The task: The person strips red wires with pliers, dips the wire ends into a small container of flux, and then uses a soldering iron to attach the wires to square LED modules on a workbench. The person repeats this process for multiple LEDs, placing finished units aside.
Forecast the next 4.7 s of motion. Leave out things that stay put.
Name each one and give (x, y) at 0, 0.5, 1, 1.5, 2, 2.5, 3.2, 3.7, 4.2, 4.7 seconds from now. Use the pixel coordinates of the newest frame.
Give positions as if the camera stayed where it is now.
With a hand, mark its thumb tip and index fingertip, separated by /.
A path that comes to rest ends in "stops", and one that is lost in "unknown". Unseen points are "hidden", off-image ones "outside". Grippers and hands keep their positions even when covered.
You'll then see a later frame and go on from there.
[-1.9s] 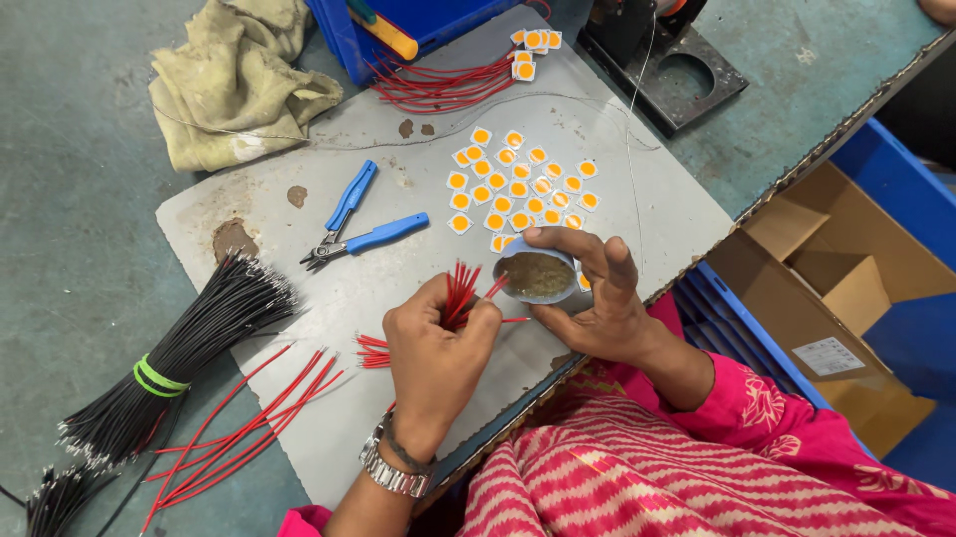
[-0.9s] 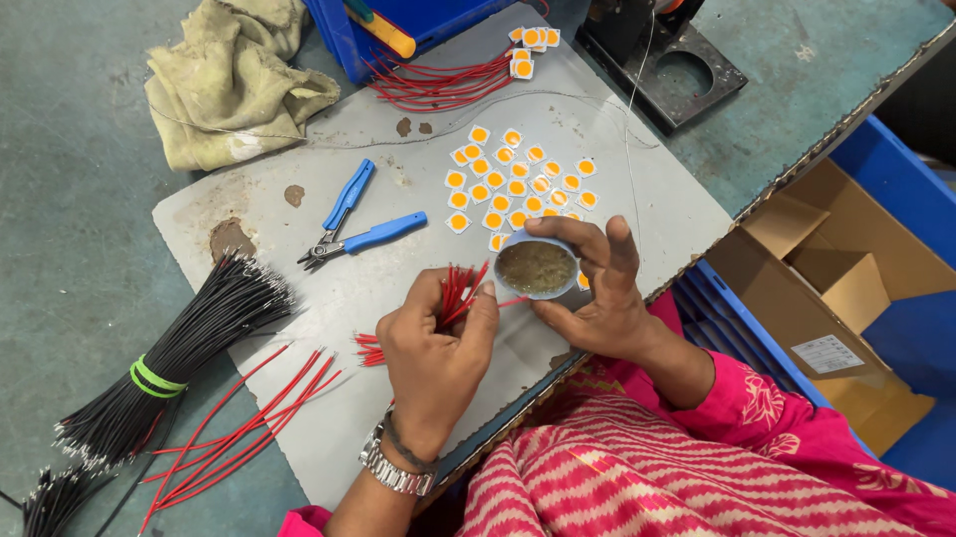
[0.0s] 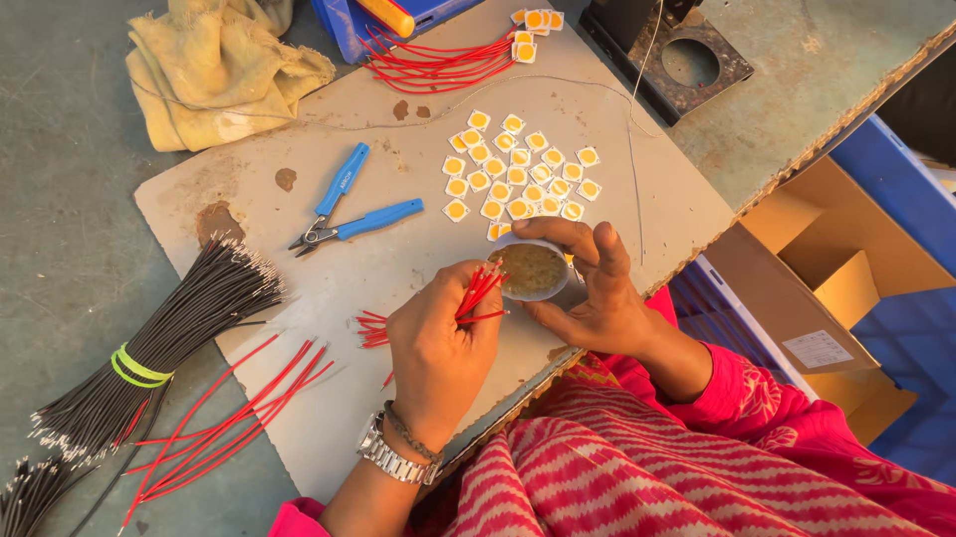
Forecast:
small blue flux cup: (530, 268) (529, 265) (527, 265) (536, 252) (528, 268) (529, 260) (683, 143) stops
bunch of short red wires: (466, 303) (463, 303) (461, 306) (447, 290) (467, 307) (462, 302) (424, 291) (420, 308) (438, 322) (442, 336)
left hand: (495, 282)/(483, 267) (491, 283)/(479, 272) (491, 286)/(478, 275) (490, 273)/(470, 288) (511, 284)/(473, 312) (505, 282)/(471, 307) (443, 276)/(438, 265) (478, 292)/(464, 287) (504, 328)/(483, 316) (513, 345)/(500, 335)
right hand: (524, 302)/(606, 228) (524, 300)/(606, 226) (524, 301)/(602, 224) (525, 287)/(610, 206) (521, 302)/(594, 239) (519, 295)/(588, 226) (657, 175)/(765, 68) (530, 272)/(506, 211) (558, 332)/(540, 263) (563, 321)/(560, 250)

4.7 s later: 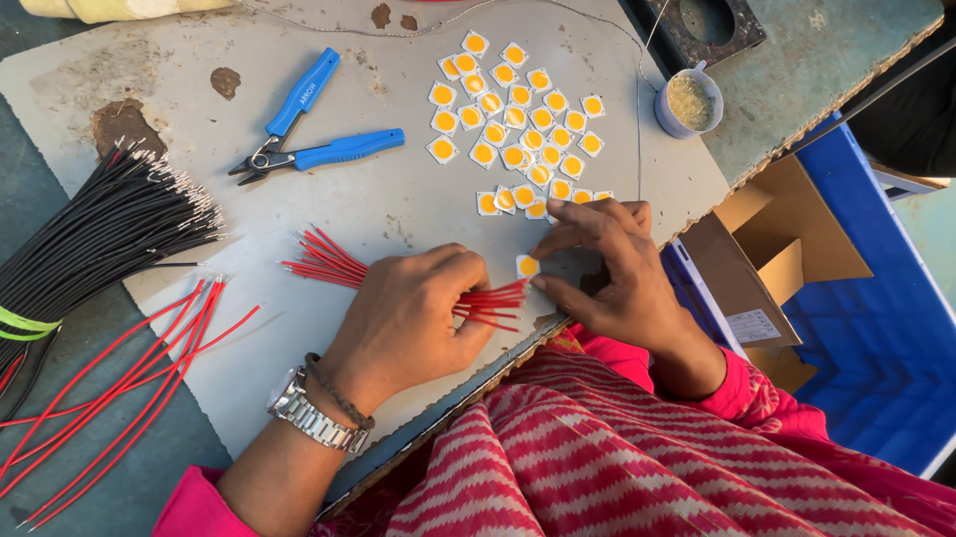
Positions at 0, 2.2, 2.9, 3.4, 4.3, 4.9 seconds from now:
bunch of short red wires: (411, 291) (393, 301) (400, 294) (398, 292) (388, 301) (392, 298)
blue soldering iron: hidden hidden (667, 47) (683, 17) (842, 211) (818, 224)
square LED module: (527, 265) (493, 279) (498, 275) (501, 273) stops
left hand: (488, 305)/(476, 294) (463, 323)/(465, 293) stops
right hand: (540, 284)/(549, 205) outside (651, 89)/(668, 40) (631, 64)/outside (883, 228)/(856, 192) (833, 211)/(819, 216)

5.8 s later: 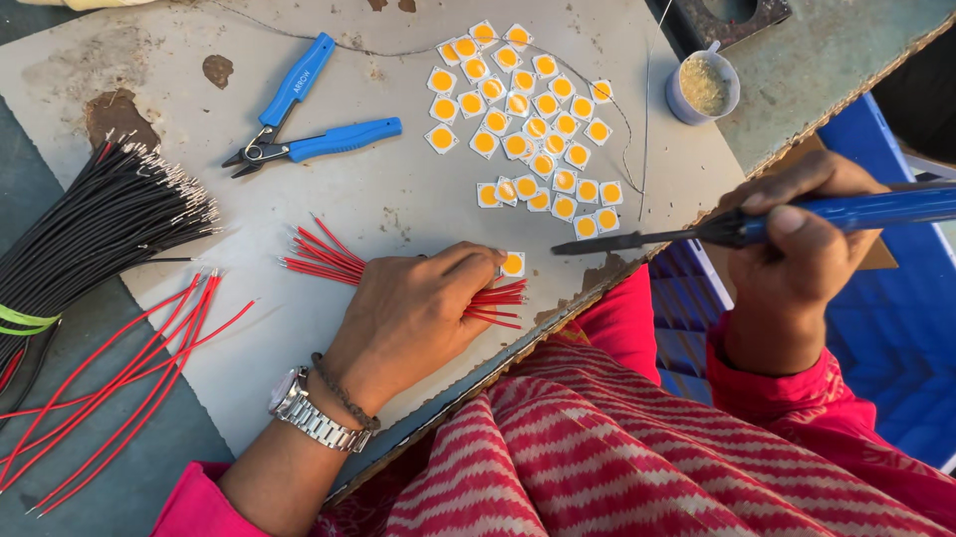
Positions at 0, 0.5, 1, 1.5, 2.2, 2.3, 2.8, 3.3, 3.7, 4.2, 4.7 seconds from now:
bunch of short red wires: (406, 285) (409, 281) (407, 279) (411, 278) (398, 286) (393, 288) (391, 287) (391, 287) (317, 233) (333, 215) (341, 221)
blue soldering iron: (754, 225) (709, 248) (712, 256) (709, 249) (861, 185) (870, 186) (853, 180) (850, 186) (841, 167) (783, 204) (789, 220)
square LED module: (511, 264) (512, 261) (512, 262) (513, 260) (507, 268) (504, 270) (503, 270) (504, 269) (391, 153) (396, 122) (406, 130)
left hand: (486, 310)/(487, 273) (489, 310)/(492, 269) (493, 308)/(493, 271) (493, 307)/(490, 276) (478, 318)/(485, 284) (472, 317)/(483, 281) (470, 314)/(479, 281) (474, 311)/(478, 287) (382, 209)/(363, 203) (379, 184)/(364, 184) (395, 192)/(387, 169)
right hand: (799, 213)/(764, 220) (688, 250)/(681, 242) (687, 256)/(684, 242) (678, 248)/(675, 241) (866, 175)/(844, 184) (869, 176)/(847, 185) (844, 170)/(820, 176) (849, 179)/(826, 183) (880, 146)/(838, 164) (797, 190)/(769, 193) (795, 213)/(772, 212)

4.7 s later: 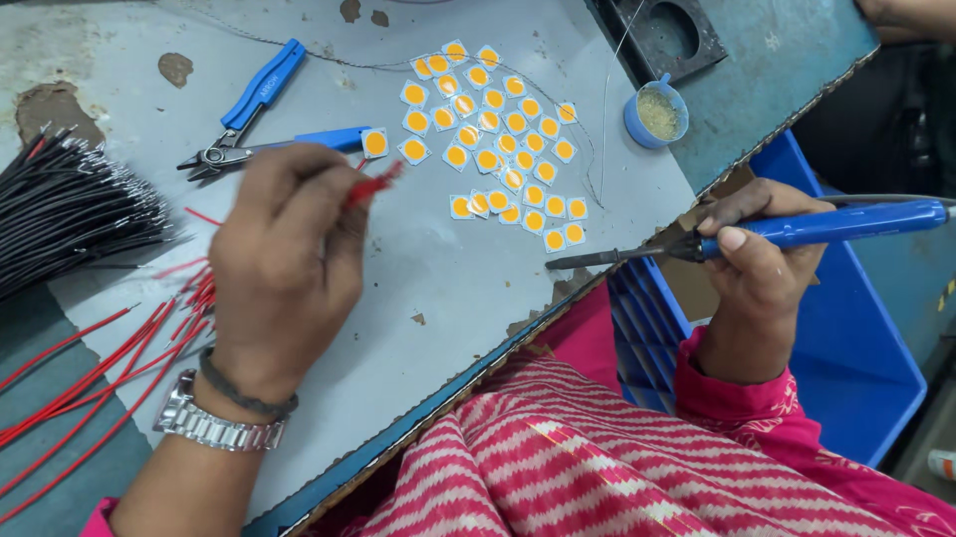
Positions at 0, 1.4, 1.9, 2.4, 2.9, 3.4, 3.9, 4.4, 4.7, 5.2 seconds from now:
bunch of short red wires: (306, 231) (370, 285) (370, 285) (364, 282) (363, 279) (326, 261) (327, 266) (329, 275) (330, 274) (342, 275)
blue soldering iron: (732, 240) (736, 296) (736, 293) (721, 190) (713, 184) (658, 180) (511, 206) (526, 212) stops
square LED module: (462, 207) (462, 207) (462, 207) (462, 207) (462, 207) (462, 207) (463, 254) (468, 252) (474, 249) (484, 246)
square LED module: (480, 203) (480, 203) (480, 203) (480, 203) (480, 203) (480, 203) (473, 239) (491, 259) (498, 241) (508, 249)
left hand: (364, 204)/(357, 180) (437, 276)/(437, 259) (435, 277)/(436, 258) (434, 268)/(433, 257) (436, 271)/(436, 251) (407, 240)/(397, 224) (415, 256)/(398, 240) (420, 270)/(404, 256) (421, 270)/(406, 257) (433, 276)/(419, 264)
right hand: (737, 234)/(717, 233) (714, 299)/(712, 279) (709, 292)/(708, 275) (743, 165)/(708, 187) (731, 155)/(712, 170) (663, 213)/(651, 175) (495, 251)/(481, 219) (497, 276)/(503, 232) (507, 255)/(500, 228) (504, 263)/(502, 223)

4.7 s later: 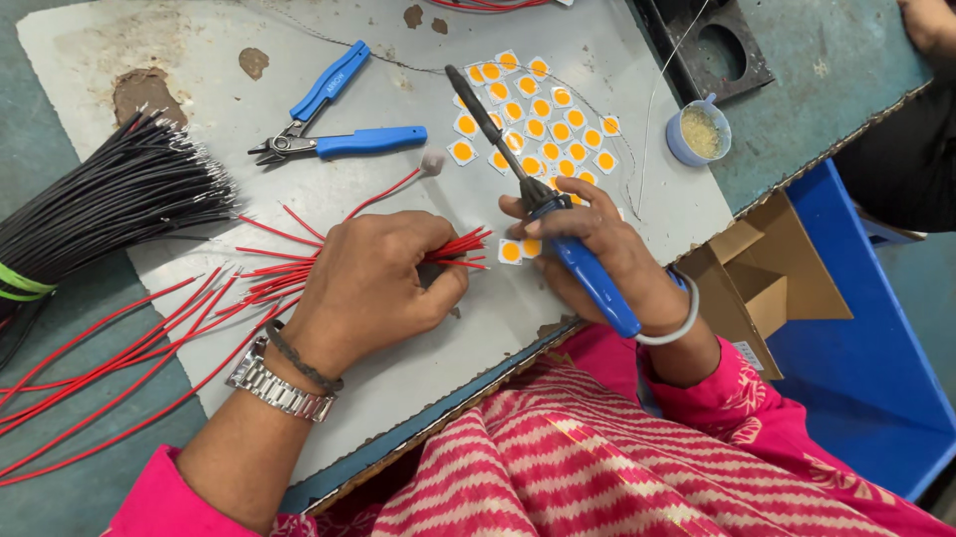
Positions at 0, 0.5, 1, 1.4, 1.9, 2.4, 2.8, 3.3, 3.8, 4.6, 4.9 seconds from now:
bunch of short red wires: (370, 265) (382, 267) (384, 268) (404, 283) stops
blue soldering iron: (553, 221) (554, 221) (547, 230) (546, 227) (593, 223) (726, 257) (693, 260) (707, 280) (698, 276) (781, 274) (772, 275)
square LED module: (509, 252) (519, 250) (513, 267) stops
square LED module: (532, 246) (542, 254) (543, 258) (543, 262) stops
left hand: (456, 268)/(442, 255) (467, 275)/(454, 262) (467, 277)/(456, 261) (488, 303)/(483, 270) (488, 315)/(485, 278) (484, 306)/(480, 279) (489, 304)/(480, 281) (486, 301)/(481, 284) (484, 301)/(487, 279) (478, 305)/(478, 289) (485, 307)/(484, 289)
right hand: (537, 260)/(535, 234) (534, 268)/(537, 229) (526, 282)/(530, 235) (525, 283)/(527, 235) (574, 265)/(581, 217) (762, 254)/(741, 235) (681, 261)/(667, 247) (687, 279)/(678, 261) (663, 280)/(652, 255) (810, 271)/(780, 266) (782, 276)/(755, 276)

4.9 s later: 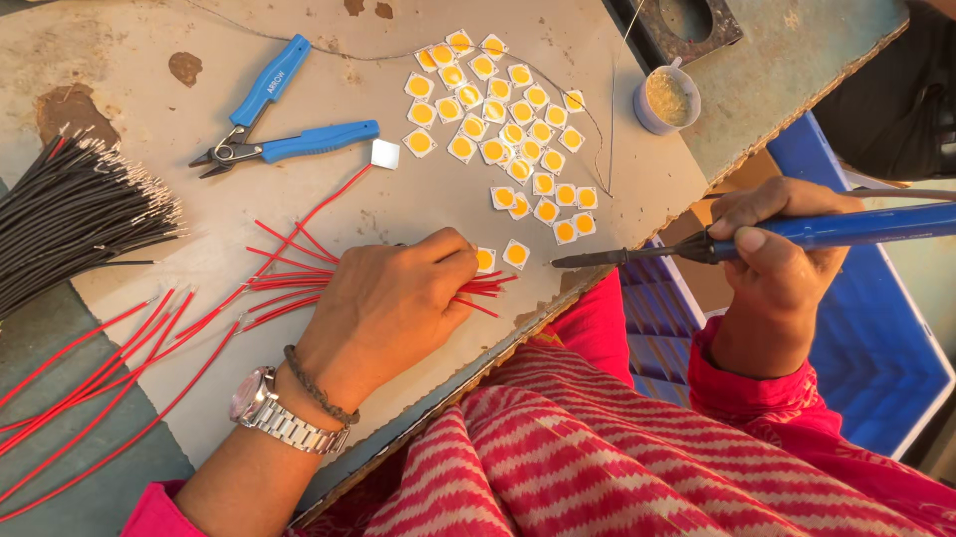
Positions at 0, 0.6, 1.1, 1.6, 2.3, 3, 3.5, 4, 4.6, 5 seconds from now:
bunch of short red wires: (381, 283) (383, 281) (383, 280) (386, 282) (386, 281) (343, 243) (384, 275) (382, 284) (381, 282) (371, 286)
blue soldering iron: (750, 242) (748, 238) (748, 239) (744, 259) (725, 198) (688, 202) (559, 227) (545, 236) stops
square LED module: (484, 260) (486, 257) (486, 256) (487, 258) (489, 257) (455, 188) stops
square LED module: (515, 254) (515, 254) (515, 254) (515, 254) (515, 254) (515, 254) (511, 255) (492, 264) stops
left hand: (463, 298)/(461, 280) (466, 294)/(461, 278) (467, 295)/(460, 278) (469, 296)/(464, 280) (470, 295)/(462, 277) (410, 200)/(400, 185) (465, 277)/(462, 257) (470, 291)/(459, 278) (467, 272)/(461, 254) (462, 280)/(456, 261)
right hand: (759, 242)/(733, 244) (760, 235)/(733, 235) (759, 239)/(733, 232) (748, 257)/(734, 243) (746, 175)/(715, 201) (716, 239)/(696, 201) (534, 263)/(544, 229) (509, 277)/(526, 237) (503, 278)/(527, 228) (501, 277)/(527, 229)

